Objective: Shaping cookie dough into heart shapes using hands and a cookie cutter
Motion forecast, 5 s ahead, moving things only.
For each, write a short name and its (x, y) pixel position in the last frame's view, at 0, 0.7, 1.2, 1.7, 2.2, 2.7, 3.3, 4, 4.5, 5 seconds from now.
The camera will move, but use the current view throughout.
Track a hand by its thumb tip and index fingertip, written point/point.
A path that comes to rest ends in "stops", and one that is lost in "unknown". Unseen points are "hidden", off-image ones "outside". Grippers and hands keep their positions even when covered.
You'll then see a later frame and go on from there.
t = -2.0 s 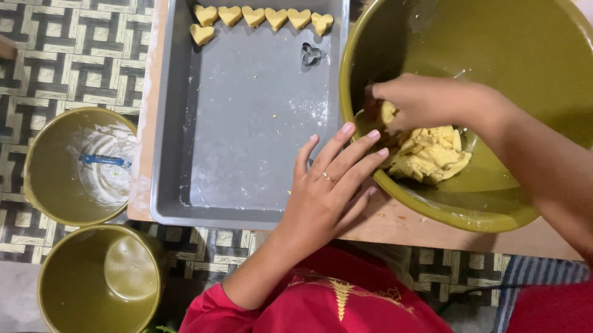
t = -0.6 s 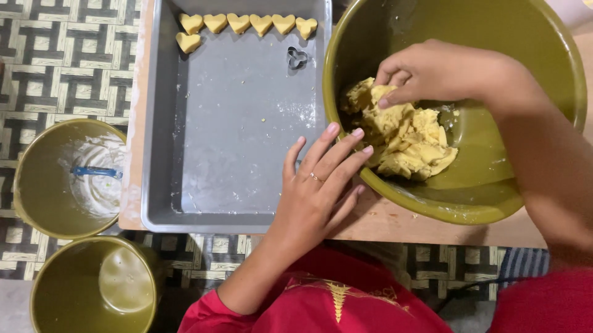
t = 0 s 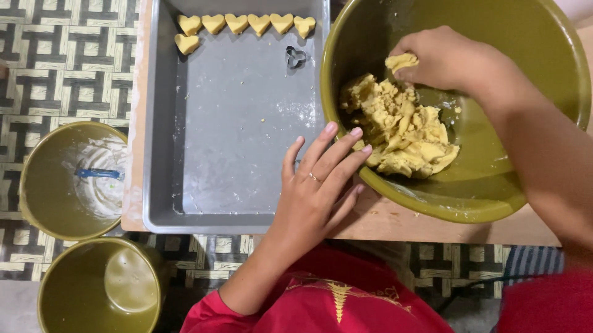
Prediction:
small piece of yellow cookie dough: (401, 63) (415, 43) (422, 45) (417, 72) (397, 75) (420, 69) (411, 74) (446, 31) (437, 41) (412, 39)
right hand: (398, 76)/(395, 56) (410, 17)/(402, 36) (394, 28)/(396, 44) (410, 60)/(398, 64) (394, 92)/(399, 69) (421, 64)/(415, 65) (413, 89)/(416, 73) outside/(428, 29) (407, 4)/(430, 39) (412, 27)/(395, 27)

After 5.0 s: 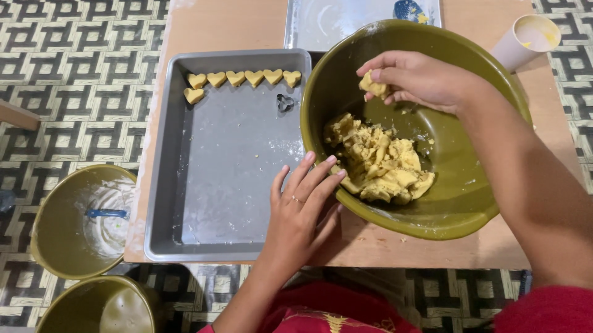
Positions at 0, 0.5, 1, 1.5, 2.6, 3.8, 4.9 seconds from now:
small piece of yellow cookie dough: (373, 85) (391, 58) (390, 55) (402, 56) (409, 40) (402, 42) (377, 61)
right hand: (372, 77)/(359, 77) (378, 89)/(374, 53) (375, 60)/(370, 49) (380, 41)/(383, 50) (427, 6)/(390, 48) (409, 12)/(376, 47) (368, 46)/(364, 48)

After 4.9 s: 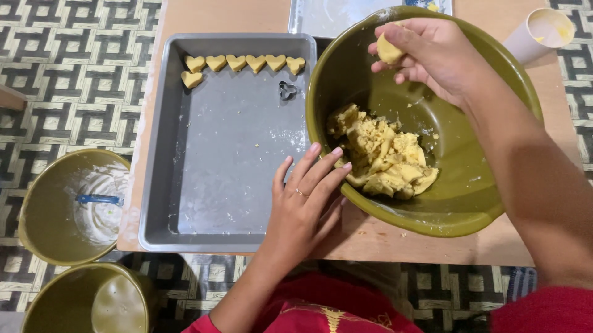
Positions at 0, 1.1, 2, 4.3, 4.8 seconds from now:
small piece of yellow cookie dough: (390, 49) (379, 52) (394, 47) hidden (421, 22)
heart-shaped metal cookie cutter: hidden hidden hidden (283, 201) (428, 22)
left hand: (339, 192)/(348, 169) (339, 192)/(348, 168) (340, 191)/(348, 168) (287, 206)/(278, 188) (447, 38)/(418, 13)
right hand: (384, 31)/(376, 35) (376, 49)/(366, 46) (377, 55)/(373, 42) unknown

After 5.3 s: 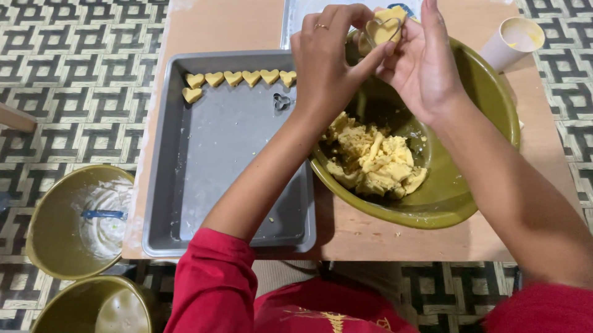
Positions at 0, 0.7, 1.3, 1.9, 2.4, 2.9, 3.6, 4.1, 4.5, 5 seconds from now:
small piece of yellow cookie dough: (387, 26) (389, 35) (387, 39) (388, 42) (393, 43) (391, 39) (390, 35) (389, 31) (392, 31) (393, 41)
heart-shaped metal cookie cutter: (383, 31) (381, 40) (380, 41) (381, 42) (383, 44) (389, 40) (388, 37) (388, 33) (391, 33) (393, 42)
left hand: (389, 46)/(372, 22) (381, 45)/(376, 19) (383, 44)/(377, 26) (385, 43)/(383, 31) (385, 39)/(383, 36) (382, 40)/(377, 20) (378, 42)/(371, 18) (381, 40)/(365, 20) (385, 45)/(372, 18) (383, 60)/(375, 28)
right hand: (432, 1)/(374, 17) (426, 7)/(381, 15) (429, 10)/(384, 24) (438, 11)/(382, 25) (440, 15)/(390, 25) (422, 10)/(383, 21) (414, 19)/(399, 35) (393, 46)/(403, 8) (405, 39)/(413, 33) (395, 60)/(387, 17)

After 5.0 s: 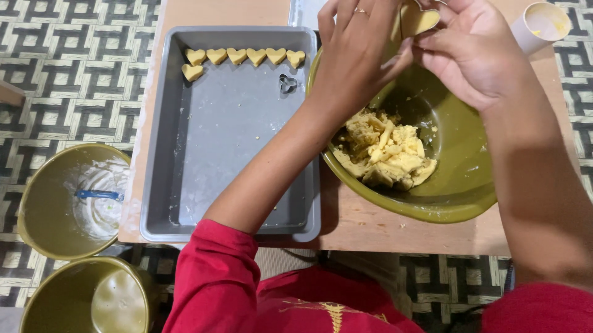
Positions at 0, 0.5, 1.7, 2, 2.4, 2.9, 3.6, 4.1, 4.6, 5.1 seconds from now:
small piece of yellow cookie dough: (419, 20) (421, 24) (417, 17) (418, 18) (426, 22) (421, 23) (420, 20) (426, 18) (424, 31) (427, 33)
heart-shaped metal cookie cutter: (419, 21) (421, 24) (417, 19) (418, 19) (424, 23) hidden hidden hidden (424, 31) (428, 33)
left hand: (405, 41)/(401, 3) (407, 43)/(402, 3) (404, 37)/(390, 6) (405, 37)/(393, 2) (393, 47)/(414, 2) (401, 53)/(421, 4) (410, 40)/(418, 14) (388, 58)/(414, 3) (408, 49)/(413, 5) (416, 51)/(413, 4)
right hand: (418, 42)/outside (413, 45)/outside (430, 34)/(422, 1) (410, 41)/outside (398, 31)/outside (390, 31)/outside (398, 29)/outside (396, 26)/(407, 1) outside/(407, 4) outside/(403, 10)

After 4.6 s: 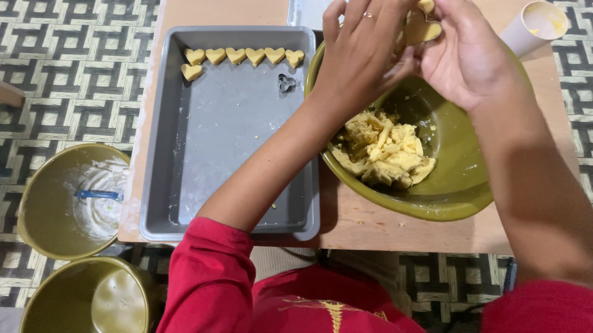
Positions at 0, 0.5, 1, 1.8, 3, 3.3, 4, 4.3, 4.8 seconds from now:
small piece of yellow cookie dough: (422, 30) (425, 32) (415, 18) hidden (388, 39) (380, 50) (224, 57) (211, 66) (201, 73)
heart-shaped metal cookie cutter: (422, 30) (426, 32) (415, 20) (415, 26) (290, 175) (289, 190) (285, 178) stops
left hand: (406, 48)/(410, 4) (414, 50)/(411, 3) (398, 41)/(388, 1) (388, 46)/(400, 17) (286, 191)/(281, 163) (282, 196)/(280, 178) (92, 109)/(81, 89) (119, 91)/(128, 71) (126, 90)/(141, 70)
right hand: outside/(405, 3) outside/(401, 9) (397, 67)/(384, 78) (398, 28)/(396, 20) (388, 48)/(383, 36) (380, 59)/(380, 43) (195, 49)/(197, 45) (206, 69)/(211, 61) (204, 70)/(204, 67)

